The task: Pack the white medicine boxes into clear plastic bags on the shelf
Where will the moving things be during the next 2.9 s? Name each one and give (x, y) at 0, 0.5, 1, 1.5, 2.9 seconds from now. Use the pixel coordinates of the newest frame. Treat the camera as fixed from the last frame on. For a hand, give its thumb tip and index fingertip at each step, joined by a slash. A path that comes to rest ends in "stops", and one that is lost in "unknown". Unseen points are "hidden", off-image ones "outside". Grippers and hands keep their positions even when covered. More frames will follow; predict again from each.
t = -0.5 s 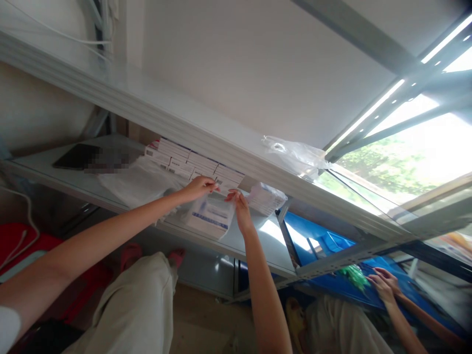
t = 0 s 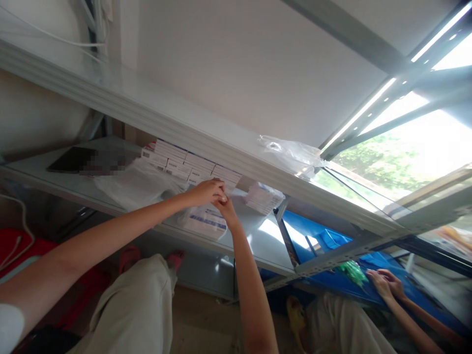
left hand: (223, 197)/(225, 202) (213, 198)/(215, 199) (208, 196)/(209, 199) (218, 205)/(221, 192) (189, 209)/(194, 214)

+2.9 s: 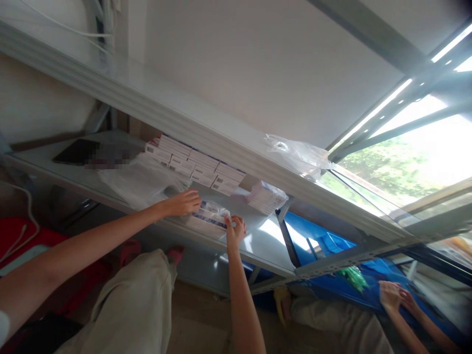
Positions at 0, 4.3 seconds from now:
clear plastic bag packed with medicine boxes: (209, 217) (261, 197)
left hand: (192, 206)/(197, 212) (241, 212)/(242, 201)
right hand: (228, 216)/(228, 223) (258, 218)/(266, 209)

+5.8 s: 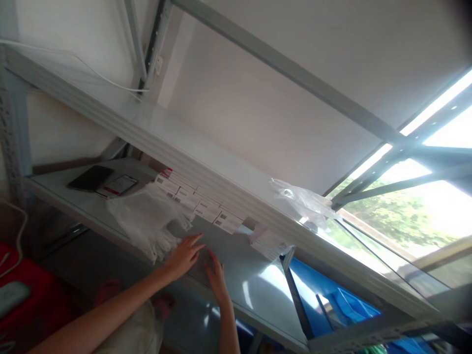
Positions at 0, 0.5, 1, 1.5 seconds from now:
clear plastic bag: hidden (154, 221) (169, 231) (199, 263)
left hand: (193, 250)/(203, 244) (154, 224)/(152, 230) (176, 222)/(175, 225) (201, 251)/(200, 255)
right hand: (205, 264)/(206, 251) (196, 266)/(196, 254) (196, 265)/(194, 255) unknown

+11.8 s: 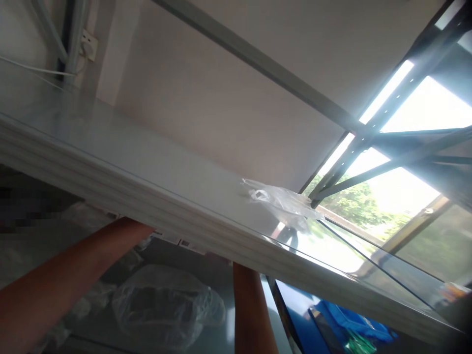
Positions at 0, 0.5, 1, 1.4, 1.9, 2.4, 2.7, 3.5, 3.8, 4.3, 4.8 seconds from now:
clear plastic bag: (166, 307) (166, 307) (166, 307) (166, 307) (166, 307) (177, 291) (175, 288) (170, 295) (170, 295) (166, 282) (166, 282)
white and blue medicine boxes: hidden hidden (199, 265) (175, 292) (186, 272) (191, 259) (189, 260) (186, 273) (180, 275) (177, 275) (175, 280)

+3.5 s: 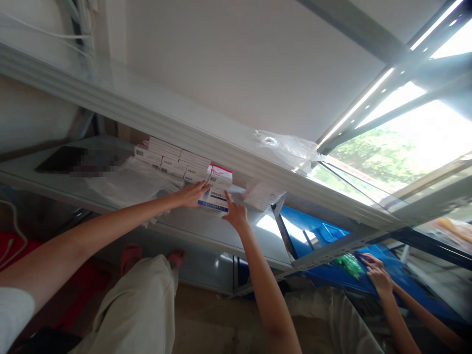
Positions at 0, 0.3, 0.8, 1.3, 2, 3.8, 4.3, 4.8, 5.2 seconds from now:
left hand: (200, 204)/(211, 188) (202, 208)/(211, 191) (188, 198)/(197, 185) unknown
right hand: (224, 217)/(228, 191) (217, 216)/(216, 192) (216, 212)/(216, 193) (217, 213)/(215, 195) (217, 215)/(215, 197) (215, 211)/(215, 191) (215, 214)/(212, 194) (231, 217)/(228, 209) (232, 206)/(232, 200)

